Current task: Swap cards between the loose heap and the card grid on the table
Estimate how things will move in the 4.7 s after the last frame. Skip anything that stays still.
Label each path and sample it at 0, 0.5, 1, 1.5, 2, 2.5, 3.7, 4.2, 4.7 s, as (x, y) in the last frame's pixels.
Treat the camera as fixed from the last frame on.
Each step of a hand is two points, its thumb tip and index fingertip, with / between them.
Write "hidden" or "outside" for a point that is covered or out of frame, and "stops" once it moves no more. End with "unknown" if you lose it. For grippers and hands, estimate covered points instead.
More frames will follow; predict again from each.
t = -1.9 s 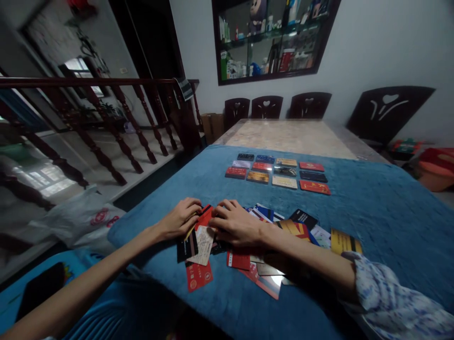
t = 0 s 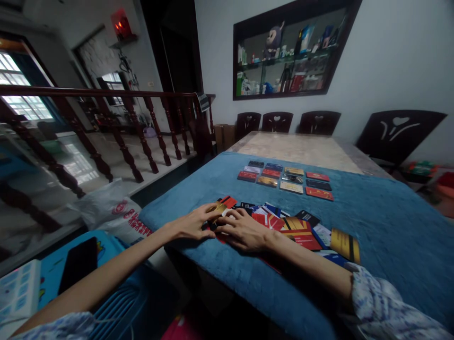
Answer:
gold card: (219, 207) (248, 202) (279, 206) (291, 212) (289, 210) (288, 211) (287, 210) (286, 208) (286, 204)
bunch of loose red, black and cream cards: (221, 219) (250, 213) (283, 215) (290, 222) (288, 222) (292, 225) (296, 223) (291, 219) (291, 219)
left hand: (213, 236)/(225, 214) (246, 228)/(254, 208) (279, 226)/(284, 211) (280, 214)/(290, 213) (273, 197)/(278, 200) (289, 212)/(287, 212) (291, 220)/(282, 209) (284, 214)/(280, 209) (279, 210)/(282, 202)
right hand: (224, 241)/(216, 233) (256, 223)/(252, 216) (293, 218)/(286, 211) (305, 211)/(305, 217) (308, 205)/(305, 208) (296, 205)/(275, 196) (298, 211)/(286, 203) (297, 214)/(287, 205) (295, 215)/(289, 202)

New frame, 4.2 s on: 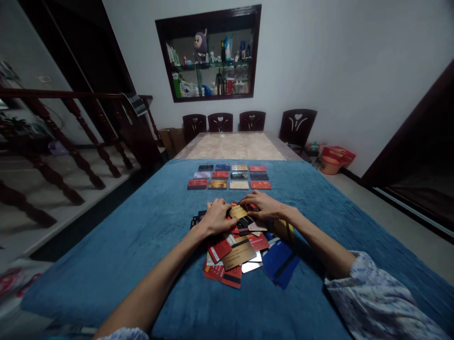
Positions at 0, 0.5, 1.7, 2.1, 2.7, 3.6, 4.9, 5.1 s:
gold card: (238, 212) (237, 208) (232, 204) (225, 196) (217, 186) stops
left hand: (237, 219)/(233, 215) (232, 216)/(234, 207) (223, 212)/(227, 200) (216, 205)/(221, 194) (209, 193)/(214, 183) (210, 190)/(213, 183) stops
right hand: (248, 214)/(239, 207) (247, 216)/(240, 204) (242, 211)/(238, 201) (234, 206)/(233, 197) (225, 194)/(226, 187) (224, 190)/(225, 186) (225, 190)/(225, 184) (227, 188)/(225, 181)

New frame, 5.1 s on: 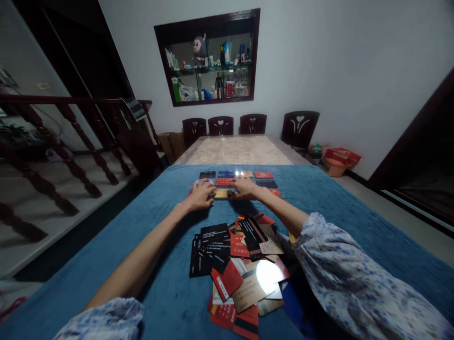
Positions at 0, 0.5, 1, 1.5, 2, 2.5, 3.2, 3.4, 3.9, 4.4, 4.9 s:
black card with white text: (253, 231) (253, 231) (250, 232) (245, 230) (241, 225) (240, 226) (239, 224) (238, 221) (237, 214) (237, 211) (237, 209)
left hand: (211, 200)/(218, 193) (217, 212)/(225, 204) (240, 231)/(248, 228) (238, 234)/(244, 235) (237, 242)/(236, 236) (235, 237)/(237, 234) (229, 224)/(232, 228) (228, 220)/(231, 223) (223, 214)/(231, 207) (224, 220)/(231, 207) (225, 221)/(230, 203)
right hand: (232, 198)/(229, 190) (245, 205)/(238, 200) (254, 218)/(241, 220) (257, 223)/(245, 223) (255, 227)/(250, 227) (254, 232)/(246, 226) (250, 219)/(248, 221) (251, 215)/(246, 218) (252, 212)/(245, 209) (253, 217)/(242, 205) (251, 216)/(243, 201)

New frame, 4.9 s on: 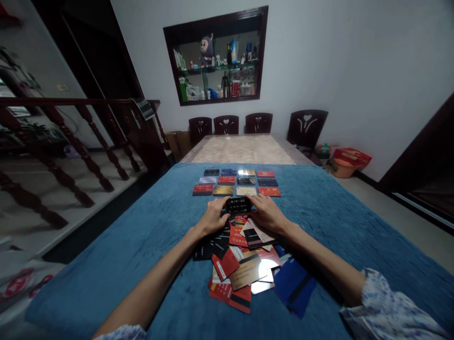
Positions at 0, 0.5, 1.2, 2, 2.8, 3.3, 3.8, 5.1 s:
black card with white text: (238, 205) (238, 206) (234, 204) (219, 189) (213, 175) (211, 171) stops
left hand: (226, 215)/(231, 199) (227, 216)/(230, 199) (223, 212)/(228, 200) (208, 196)/(214, 187) (205, 182)/(208, 176) (203, 177)/(206, 172) (205, 175)/(207, 170) (204, 176)/(208, 176)
right hand: (250, 212)/(244, 197) (250, 214)/(244, 198) (245, 212)/(242, 201) (228, 196)/(227, 188) (220, 182)/(221, 176) (219, 176)/(218, 172) (218, 175)/(218, 170) (220, 176)/(220, 174)

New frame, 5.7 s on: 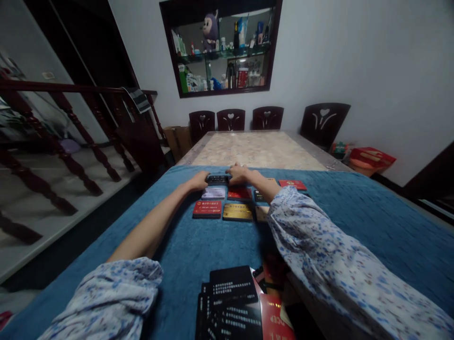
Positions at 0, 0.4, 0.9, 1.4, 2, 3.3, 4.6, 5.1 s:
black card with white text: (233, 283) (233, 283) (233, 283) (233, 283) (233, 283) (230, 284) (230, 254) (230, 249)
left hand: (205, 185)/(212, 179) (203, 183)/(208, 176) (205, 193)/(208, 196) (205, 216)/(208, 221) (209, 251)/(213, 256) (219, 299)/(223, 291) (213, 261)/(217, 265) (214, 263)/(221, 268)
right hand: (230, 185)/(226, 177) (230, 183)/(226, 178) (238, 195)/(237, 198) (245, 218)/(245, 221) (248, 262)/(244, 260) (246, 296)/(240, 277) (246, 257)/(246, 259) (243, 246)/(241, 244)

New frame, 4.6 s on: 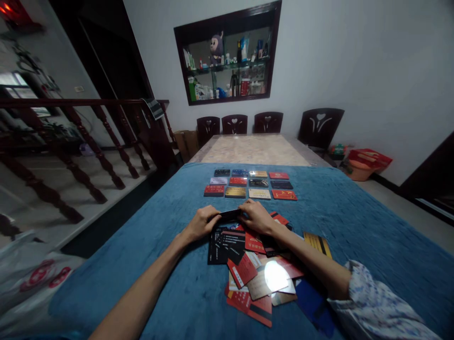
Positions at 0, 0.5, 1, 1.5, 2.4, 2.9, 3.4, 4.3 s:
left hand: (219, 216)/(221, 220) (220, 217)/(224, 221) (222, 211)/(226, 208) (218, 212)/(219, 215) (214, 215)/(220, 209) (215, 216)/(220, 207) (215, 217)/(221, 203) (217, 218)/(222, 203)
right hand: (240, 216)/(240, 218) (238, 207)/(237, 206) (233, 207)/(228, 206) (234, 210)/(229, 208) (236, 209)/(231, 207) (240, 214)/(231, 204) (241, 215)/(232, 202) (237, 217)/(234, 203)

